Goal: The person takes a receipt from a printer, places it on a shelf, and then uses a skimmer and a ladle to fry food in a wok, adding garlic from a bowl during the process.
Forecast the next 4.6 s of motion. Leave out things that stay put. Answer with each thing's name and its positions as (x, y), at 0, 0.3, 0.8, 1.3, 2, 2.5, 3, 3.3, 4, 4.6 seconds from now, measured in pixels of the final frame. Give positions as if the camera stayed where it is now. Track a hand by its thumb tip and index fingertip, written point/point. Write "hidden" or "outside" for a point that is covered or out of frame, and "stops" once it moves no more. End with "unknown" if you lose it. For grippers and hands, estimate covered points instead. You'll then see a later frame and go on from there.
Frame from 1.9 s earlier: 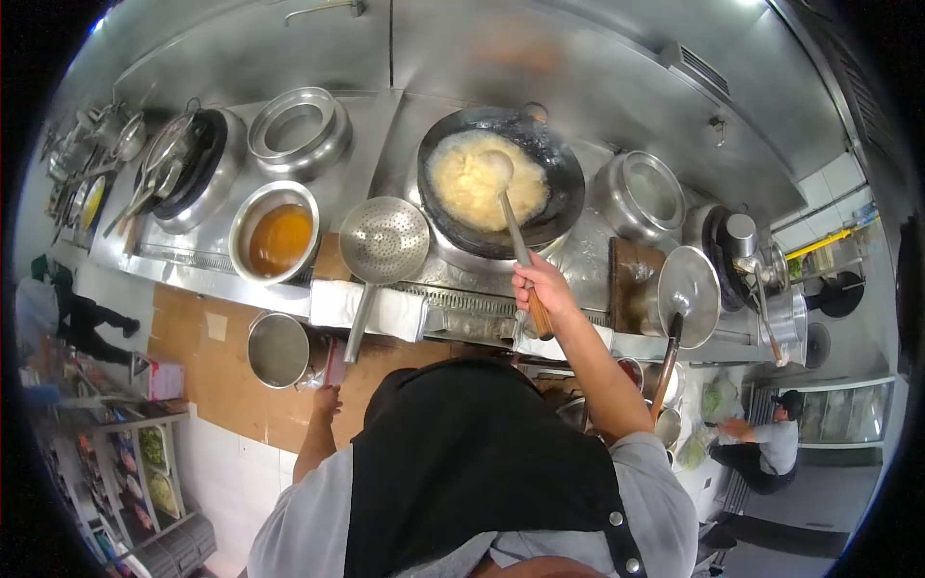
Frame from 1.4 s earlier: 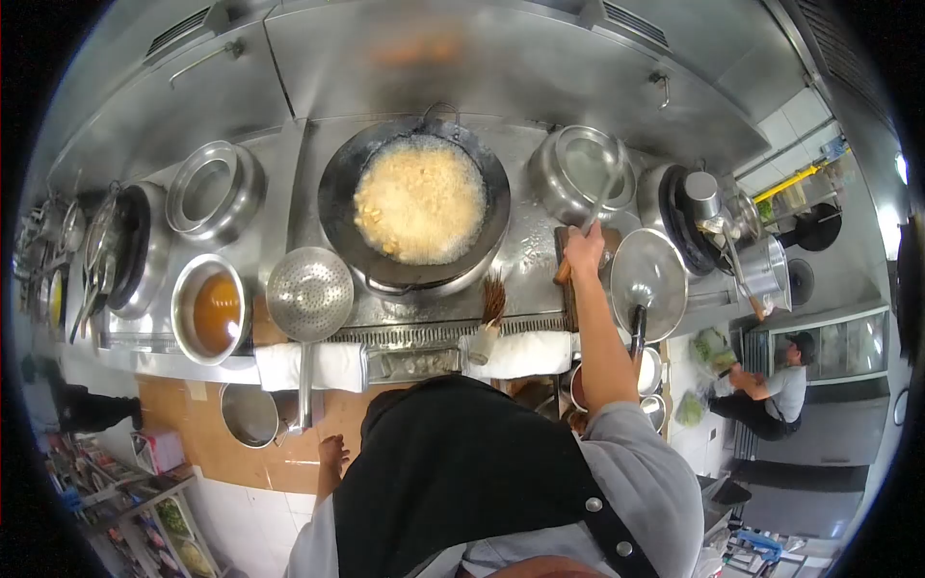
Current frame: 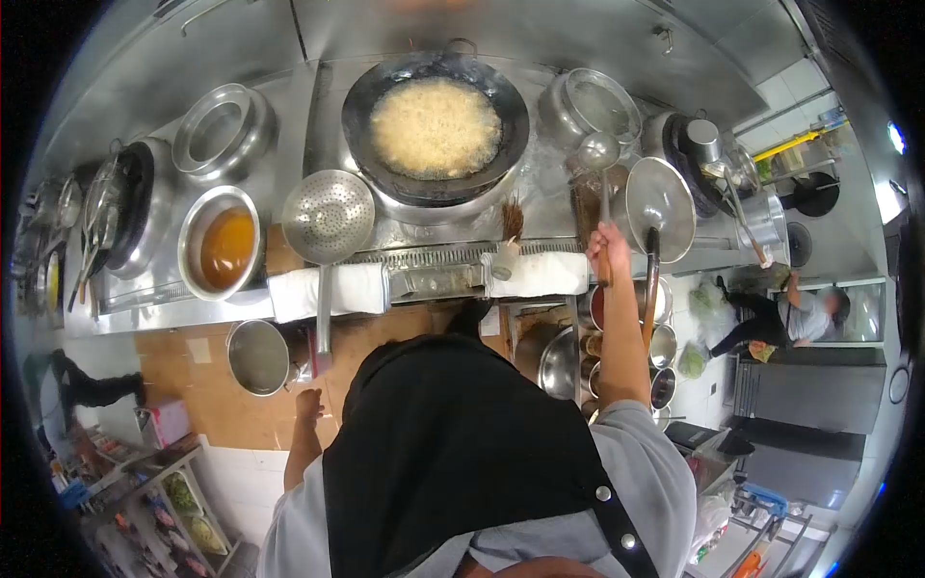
long steel ladle with wooden handle: (604, 199) (571, 240) (557, 211) (475, 161) (477, 164) (484, 197) (500, 214) (467, 159) (484, 177) (472, 178)
left hand: (321, 388)/(321, 392) (320, 375)/(319, 375) (339, 370)/(339, 372) (334, 393)/(335, 390) (409, 441)/(409, 437) (348, 393)/(349, 397) (338, 374)/(338, 378) (342, 382)/(343, 386) (355, 378)/(355, 380) (333, 395)/(333, 398)
right hand: (600, 224)/(600, 226) (558, 286)/(574, 269) (589, 304)/(597, 266) (509, 215)/(508, 181) (500, 201)/(498, 175) (522, 250)/(524, 217) (539, 270)/(537, 233) (500, 214)/(501, 181) (478, 209)/(480, 207) (480, 233)/(481, 207)

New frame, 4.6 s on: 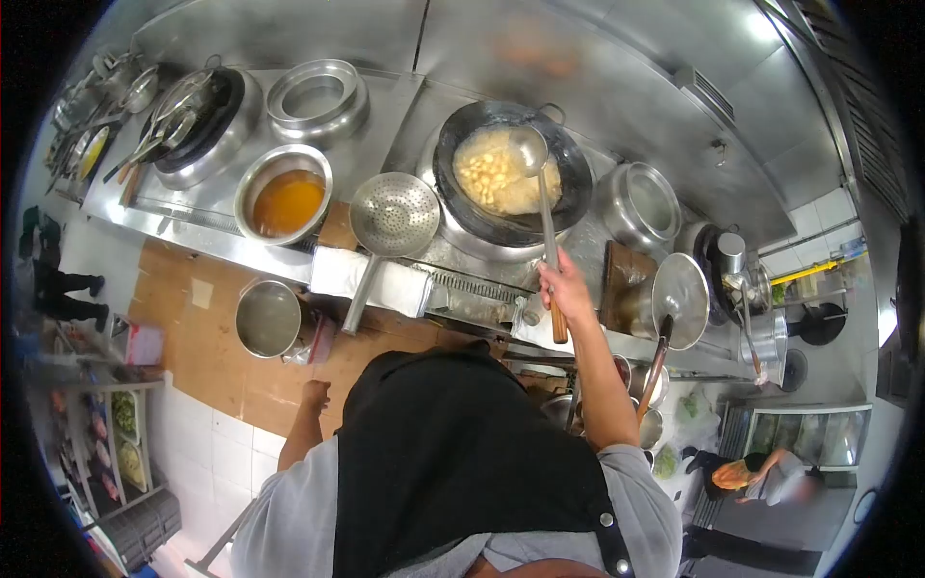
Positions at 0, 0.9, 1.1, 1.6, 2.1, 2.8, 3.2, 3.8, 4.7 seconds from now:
long steel ladle with wooden handle: (546, 221) (539, 191) (549, 181) (531, 233) (544, 217) (556, 226) (553, 188) (542, 226) (543, 243)
left hand: (330, 381)/(328, 385) (351, 359)/(352, 361) (353, 387)/(352, 393) (349, 366)/(347, 368) (327, 381)/(327, 384) (340, 369)/(340, 373) (369, 437)/(367, 438) (360, 414)/(363, 414) (346, 368)/(346, 368)
right hand: (540, 268)/(544, 248) (556, 243)/(561, 214) (559, 229)/(566, 203) (528, 252)/(526, 252) (536, 266)/(549, 237) (573, 282)/(575, 252) (566, 233)/(571, 208) (551, 264)/(557, 235) (557, 297)/(564, 268)

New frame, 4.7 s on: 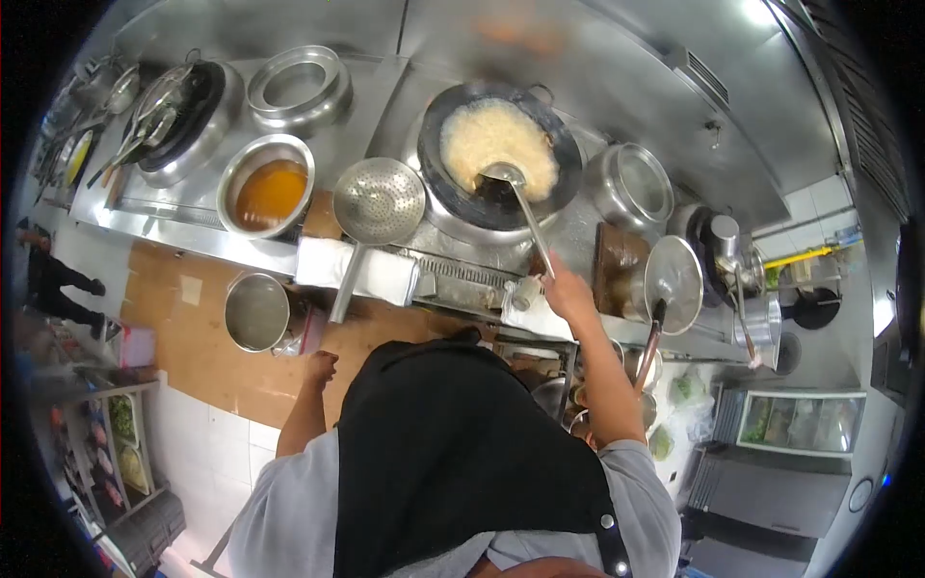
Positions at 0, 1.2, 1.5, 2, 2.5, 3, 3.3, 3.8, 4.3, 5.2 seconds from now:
long steel ladle with wooden handle: (532, 227) (517, 221) (530, 213) (527, 216) (538, 167) (515, 212) (513, 205) (579, 240) (551, 222) (532, 200)
left hand: (336, 359)/(336, 359) (335, 361)/(333, 362) (324, 377)/(322, 379) (329, 363)/(329, 364) (336, 382)/(339, 383) (345, 367)/(345, 366) (328, 361)/(328, 361) (324, 376)/(325, 379) (335, 388)/(337, 388) (378, 370)/(379, 376)
right hand: (547, 283)/(554, 252) (524, 237)/(523, 241) (524, 263)/(530, 237) (536, 269)/(547, 237) (547, 214)/(555, 186) (518, 236)/(517, 240) (520, 236)/(516, 227) (602, 316)/(610, 277) (567, 274)/(569, 244) (547, 239)/(548, 214)

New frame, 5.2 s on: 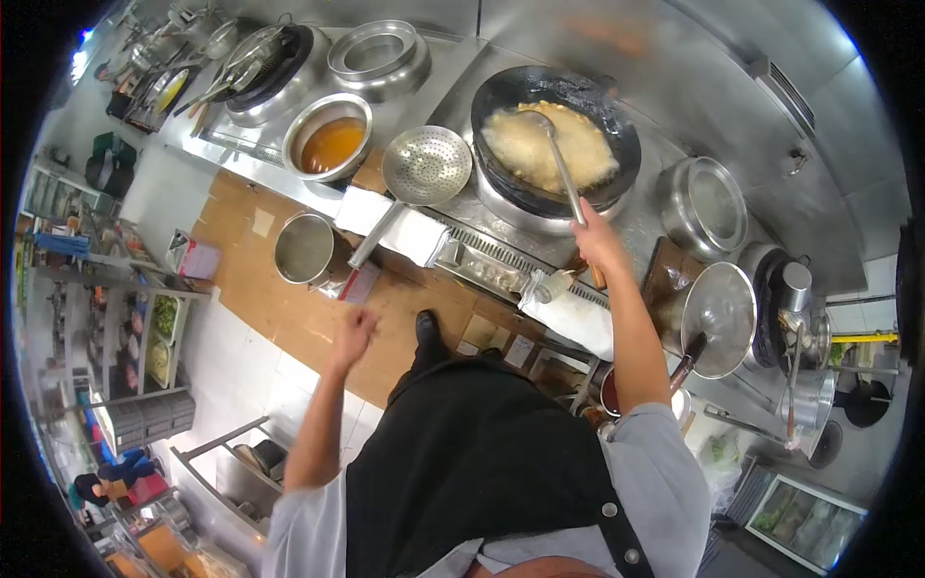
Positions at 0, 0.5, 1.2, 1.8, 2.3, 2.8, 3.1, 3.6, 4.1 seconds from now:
long steel ladle with wooden handle: (565, 182) (588, 209) (567, 171) (580, 194) (537, 176) (561, 230) (570, 189) (582, 141) (540, 192)
left hand: (374, 316)/(375, 323) (481, 185)/(483, 178) (497, 181)/(494, 177) (363, 337)/(359, 340) (352, 292)/(350, 295) (358, 307)/(354, 308) (367, 283)/(365, 285) (352, 320)/(352, 330) (364, 293)/(363, 293)
right hand: (573, 225)/(584, 201) (598, 285)/(613, 254) (570, 235)/(584, 208) (558, 220)/(565, 210) (528, 203)/(533, 194) (569, 319)/(586, 275) (574, 258)/(590, 225) (586, 198)/(600, 172) (524, 209)/(528, 211)

